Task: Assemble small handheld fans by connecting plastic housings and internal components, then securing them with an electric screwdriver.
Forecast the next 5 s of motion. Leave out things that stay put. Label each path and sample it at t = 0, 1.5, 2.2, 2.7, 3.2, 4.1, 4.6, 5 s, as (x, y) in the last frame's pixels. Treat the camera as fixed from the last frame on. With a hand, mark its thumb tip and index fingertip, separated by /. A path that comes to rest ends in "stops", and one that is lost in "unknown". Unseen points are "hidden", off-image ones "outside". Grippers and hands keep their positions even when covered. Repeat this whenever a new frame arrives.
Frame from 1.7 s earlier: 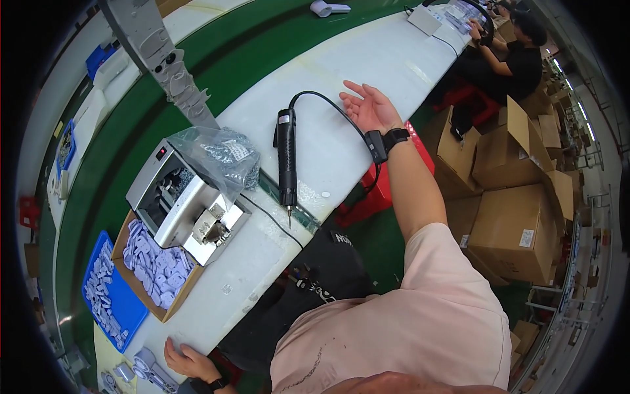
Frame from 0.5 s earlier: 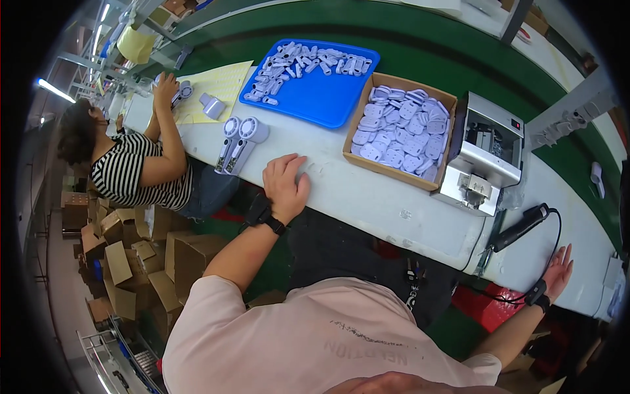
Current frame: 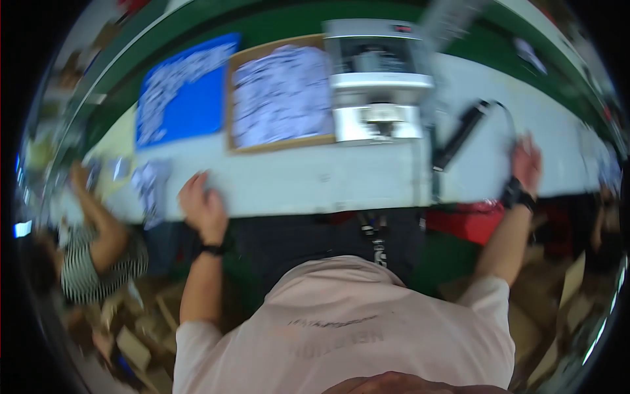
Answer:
lavender handheld fan body: (530, 55) (530, 55) (492, 42) (463, 47) (474, 175) (356, 179) (379, 171) (385, 164)
left hand: (209, 192)/(205, 175) (207, 195)/(199, 179) (207, 205)/(198, 188) (213, 199)/(204, 182) outside outside (292, 272)/(289, 245) (276, 243)/(273, 227)
right hand: (539, 152)/(528, 132) (542, 99)/(532, 96) (496, 36)/(498, 46) (464, 49)/(470, 49) (464, 174)/(477, 154) (361, 196)/(379, 171) (370, 188)/(383, 164) (376, 180)/(386, 156)

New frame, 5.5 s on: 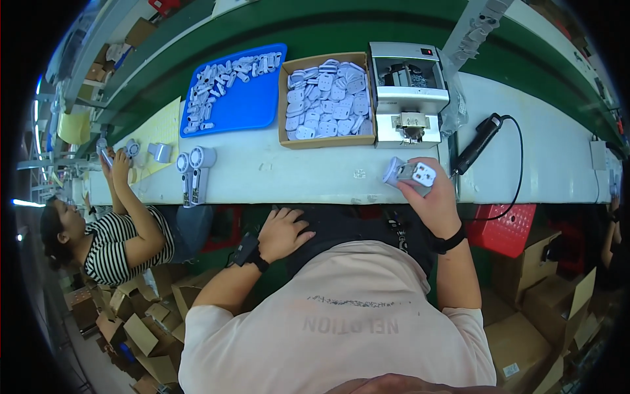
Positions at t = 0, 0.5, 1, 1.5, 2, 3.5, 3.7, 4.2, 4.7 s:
black electric screwdriver: (476, 144) (476, 144) (476, 144) (476, 144) (476, 146) (455, 182) (457, 184) (466, 180) (455, 172)
lavender handheld fan body: (408, 173) (403, 173) (400, 175) (413, 183) (405, 194) (392, 187) (393, 186) (393, 181) (393, 181)
lavender square end cap: hidden hidden (362, 147) (420, 176) (408, 192) (406, 183) (408, 184) (417, 176) (413, 175)
left hand: (312, 234)/(308, 224) (335, 130)/(336, 118) (365, 148)/(376, 135) (406, 190)/(424, 179) (404, 205)/(417, 194) (407, 199)/(408, 175) (407, 202)/(404, 168) (407, 196)/(404, 167) (407, 195)/(410, 162)
right hand: (406, 184)/(414, 167) (401, 184)/(410, 163) (398, 188)/(407, 168) (400, 190)/(406, 169) (479, 137)/(484, 149) (421, 193)/(433, 163) (418, 194)/(431, 165) (425, 185)/(442, 158) (419, 184)/(432, 161)

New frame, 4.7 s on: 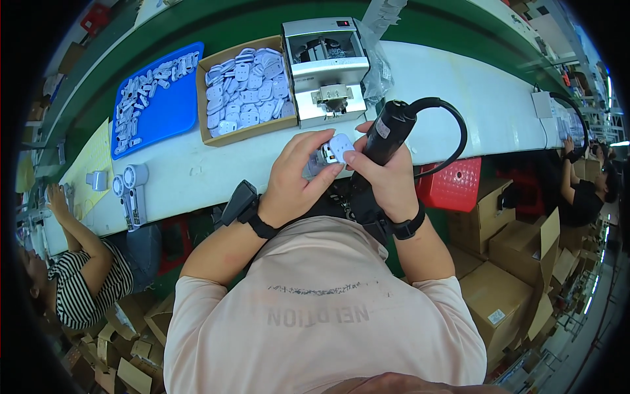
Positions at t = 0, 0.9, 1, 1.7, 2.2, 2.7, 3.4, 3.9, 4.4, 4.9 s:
black electric screwdriver: (385, 136) (373, 133) (374, 130) (417, 81) (397, 94) (426, 129) (409, 129) (369, 69) (373, 68) (443, 116)
lavender square end cap: (342, 148) (335, 161) (337, 158) (336, 165) (333, 161) (340, 160) (343, 155) stops
left hand: (339, 169)/(335, 135) (339, 172)/(342, 144) (338, 170)/(341, 145) (336, 177)/(338, 152) (333, 173)/(333, 151) (340, 169)/(340, 147) (347, 171)/(345, 143) (340, 172)/(337, 145) stops
right hand: (349, 155)/(360, 130) (345, 153)/(350, 135) (346, 150)/(352, 133) (367, 81)/(385, 58) (359, 104)/(365, 79) (399, 133)/(404, 72) (374, 143)/(395, 95) (337, 78)/(346, 55) (340, 73)/(350, 56) (419, 102)/(431, 65)

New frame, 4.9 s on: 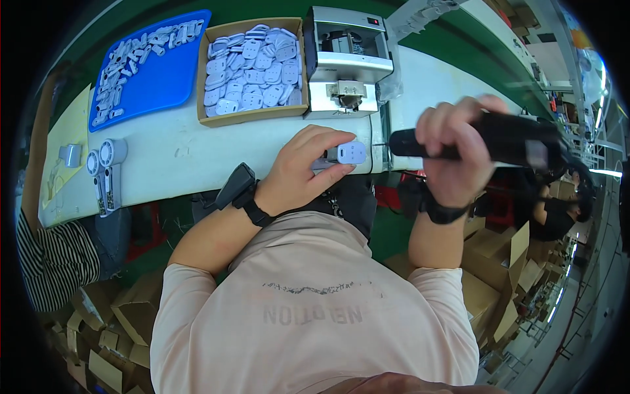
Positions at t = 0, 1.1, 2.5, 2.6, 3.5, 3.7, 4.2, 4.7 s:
black electric screwdriver: (479, 141) (488, 142) (478, 152) (496, 171) (499, 151) (497, 146) (430, 117) (426, 121)
lavender handheld fan body: (332, 158) (336, 156) (315, 156) (316, 156) (314, 151) (308, 161) (302, 149) (293, 150)
lavender square end cap: (351, 153) (354, 153) (333, 150) (333, 150) (327, 143) (312, 154) (328, 147) (336, 148)
left hand: (345, 166)/(351, 139) (352, 165)/(357, 136) (331, 162)/(334, 137) (333, 162)/(336, 137) (336, 164)/(338, 134) (323, 172)/(326, 138) (301, 162)/(313, 137) (175, 55)/(167, 47)
right hand: (458, 122)/(474, 91) (464, 152)/(495, 112) (450, 133)/(475, 95) (464, 154)/(500, 109) (443, 131)/(461, 97) (506, 122)/(500, 100) (433, 104)/(443, 105) (440, 134)/(450, 132)

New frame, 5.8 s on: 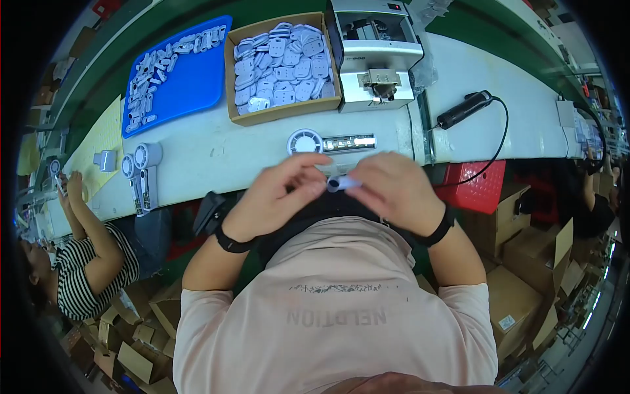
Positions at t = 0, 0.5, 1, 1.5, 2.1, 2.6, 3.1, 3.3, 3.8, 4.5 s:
lavender handheld fan body: (330, 144) (326, 149) (331, 150) (334, 149) (334, 151) (325, 150) (326, 149) (328, 153) (333, 167) (332, 162)
narrow lavender button panel: (344, 183) (333, 143) (335, 143) (337, 143) (340, 147) (335, 147) (338, 149) (340, 157) (346, 172) (344, 168)
left hand: (319, 190)/(326, 167) (331, 153)/(333, 135) (332, 154)/(333, 138) (332, 155)/(333, 138) (331, 158)/(334, 141) (327, 157)/(331, 146) (326, 157)/(332, 148) (327, 168)/(337, 156) (334, 177)/(338, 151) (335, 172)/(340, 148)
right hand: (358, 195)/(355, 180) (351, 151)/(351, 139) (352, 151)/(352, 139) (353, 152)/(352, 140) (355, 154)/(353, 140) (349, 157)/(348, 144) (347, 158)/(349, 149) (352, 165)/(351, 151) (355, 175)/(347, 150) (353, 170)/(347, 147)

